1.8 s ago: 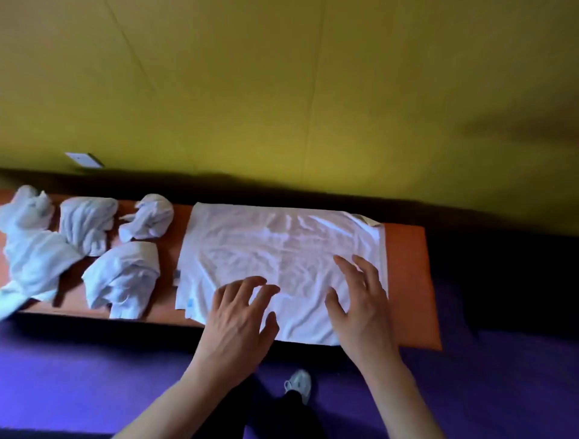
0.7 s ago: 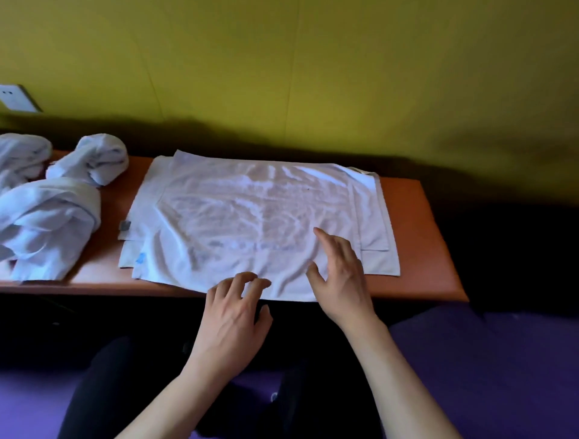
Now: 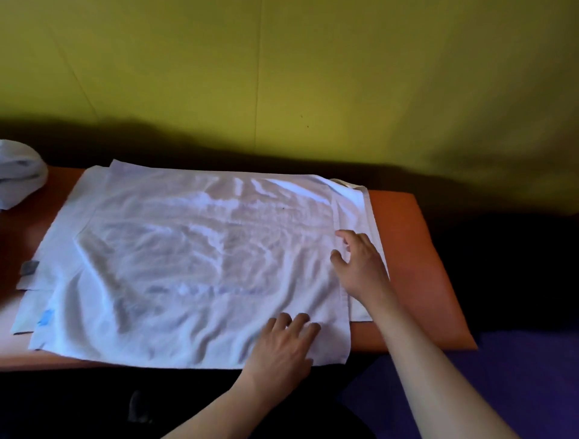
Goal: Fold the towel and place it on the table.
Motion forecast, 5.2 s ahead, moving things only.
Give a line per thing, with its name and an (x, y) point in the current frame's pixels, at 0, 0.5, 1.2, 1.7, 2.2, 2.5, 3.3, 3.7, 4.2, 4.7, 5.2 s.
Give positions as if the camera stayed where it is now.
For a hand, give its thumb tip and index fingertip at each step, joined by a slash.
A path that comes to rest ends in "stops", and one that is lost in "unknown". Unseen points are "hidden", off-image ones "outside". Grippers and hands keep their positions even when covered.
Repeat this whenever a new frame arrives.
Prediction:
white towel with blue tag: (213, 262) (210, 265) (226, 269) (204, 254) (173, 288) (177, 285) (172, 264) (160, 307) (151, 277) (185, 265) (195, 259)
left hand: (305, 379)/(312, 340) (305, 340)/(316, 328) (328, 348)/(305, 343) (165, 302)/(166, 318) (33, 336)/(32, 361) (52, 343)/(34, 364) (46, 356)/(53, 365) outside outside (83, 217)/(78, 229) (115, 218)/(101, 207)
right hand: (333, 253)/(336, 235) (327, 211)/(336, 214) (357, 182)/(357, 183) (265, 139)/(260, 144) (135, 153)/(137, 162) (148, 190)/(149, 183) (221, 352)/(224, 355) (234, 394)/(234, 381) (221, 332)/(225, 322) (230, 217)/(231, 226) (228, 211)/(238, 213)

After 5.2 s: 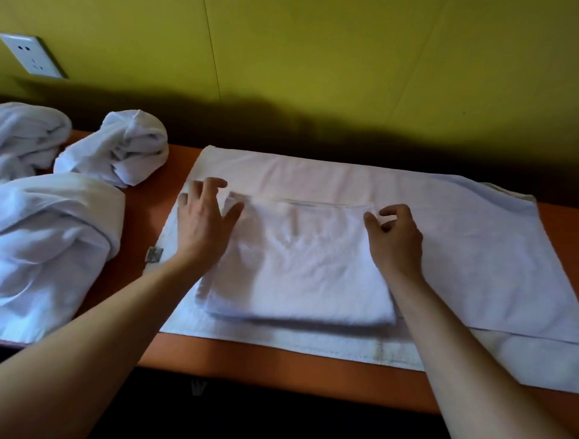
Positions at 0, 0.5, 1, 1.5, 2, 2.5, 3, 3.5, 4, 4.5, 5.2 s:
white towel with blue tag: (303, 262) (301, 255) (267, 245) (251, 235) (259, 248) (313, 252) (495, 288) outside outside outside outside
white towel with gray tag: (443, 244) (443, 244) (443, 244) (443, 244) (443, 244) (443, 244) (443, 244) (443, 244) (443, 244) (443, 244) (388, 251)
left hand: (239, 206)/(225, 192) (247, 300)/(258, 266) (221, 298)/(222, 276) (202, 266)/(202, 264) (223, 264)/(201, 257) (291, 281)/(281, 261) (537, 327)/(513, 291) outside (520, 312)/(506, 271) (539, 354)/(522, 314) (550, 334)/(569, 333)
right hand: (372, 211)/(381, 216) (366, 283)/(369, 307) (267, 249)/(269, 234) (228, 253)/(233, 250) (265, 252)/(274, 257) (345, 258)/(346, 262) (575, 311)/(568, 300) outside outside outside (544, 216)/(543, 216)

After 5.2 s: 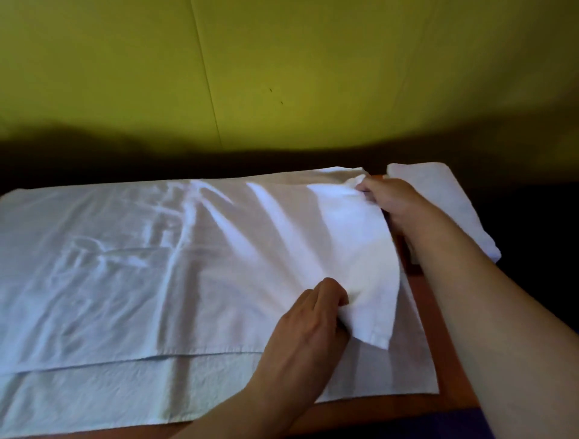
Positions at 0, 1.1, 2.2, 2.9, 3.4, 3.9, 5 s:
white towel with gray tag: (190, 267) (197, 261) (148, 257) (127, 329) (110, 328) (139, 304) (110, 300)
left hand: (339, 316)/(343, 313) outside outside outside outside outside outside
right hand: (356, 190)/(354, 190) (9, 115)/outside (139, 319)/(159, 320) outside (134, 425)/(144, 407) (161, 250)/(171, 261) (112, 286)/(116, 297)

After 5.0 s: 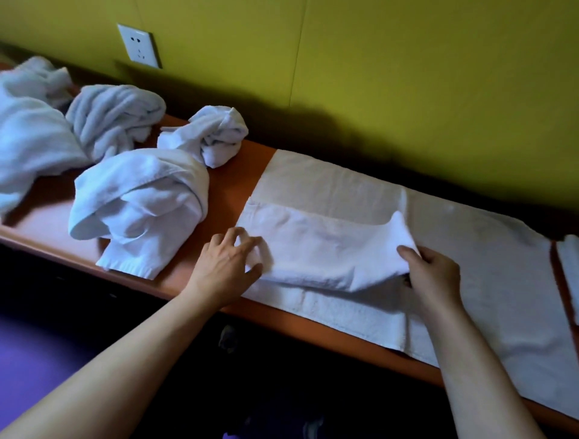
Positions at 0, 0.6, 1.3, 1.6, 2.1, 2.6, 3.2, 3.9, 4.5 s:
white towel with gray tag: (321, 249) (285, 233) (279, 241) (287, 235) (391, 259) (531, 348) outside outside outside
off-white terry towel: (443, 235) (443, 235) (443, 235) (443, 235) (443, 235) (443, 235) (443, 235) (437, 285) (402, 273)
left hand: (260, 267)/(258, 242) (221, 238)/(228, 242) (249, 261)/(231, 260) (264, 248)/(251, 252) (397, 281)/(374, 279) (573, 385)/(548, 375) outside (576, 373)/(573, 368) (564, 392)/(565, 381)
right hand: (400, 250)/(398, 257) (235, 242)/(250, 239) (303, 241)/(308, 245) (318, 242)/(319, 239) (447, 276)/(451, 262) outside outside outside (549, 284)/(535, 270)

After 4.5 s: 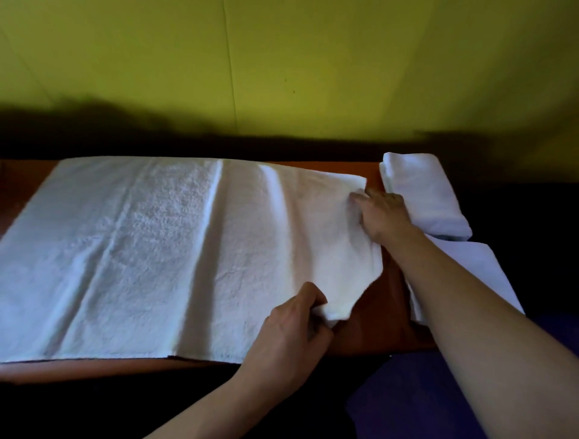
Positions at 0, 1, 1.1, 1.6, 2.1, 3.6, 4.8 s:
off-white terry towel: (194, 253) (167, 238) (158, 230) (139, 253) (136, 264) (94, 306) (159, 260)
left hand: (331, 322)/(325, 311) (85, 244)/(116, 298) (31, 249)/(62, 297) outside outside outside (57, 251)/(64, 221)
right hand: (364, 208)/(356, 198) (255, 96)/(262, 70) (209, 90)/(218, 61) (21, 113)/(56, 81) (55, 185)/(71, 154) (143, 431)/(200, 366) (216, 201)/(227, 204)

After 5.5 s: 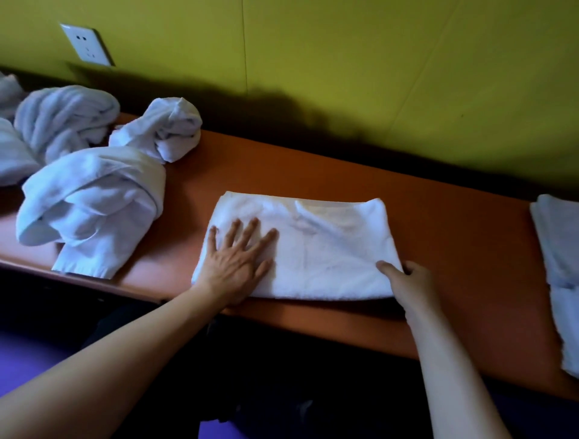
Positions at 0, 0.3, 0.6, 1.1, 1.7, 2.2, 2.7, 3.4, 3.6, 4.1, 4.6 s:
off-white terry towel: (303, 249) (320, 258) (288, 256) (271, 237) (279, 262) (361, 280) (538, 273) outside outside outside outside
left hand: (270, 259)/(273, 227) (256, 276)/(254, 246) (255, 277)/(247, 243) (219, 238)/(222, 249) (252, 267)/(233, 258) (334, 279)/(314, 255) (505, 275)/(482, 238) (564, 248)/(563, 234) (576, 246)/(573, 233) (550, 263)/(550, 242) (407, 260)/(408, 235)
right hand: (377, 263)/(381, 270) (396, 268)/(399, 269) (323, 234)/(323, 234) (228, 258)/(235, 248) (304, 259)/(307, 268) (387, 279)/(396, 273) outside outside outside outside (461, 257)/(460, 227)

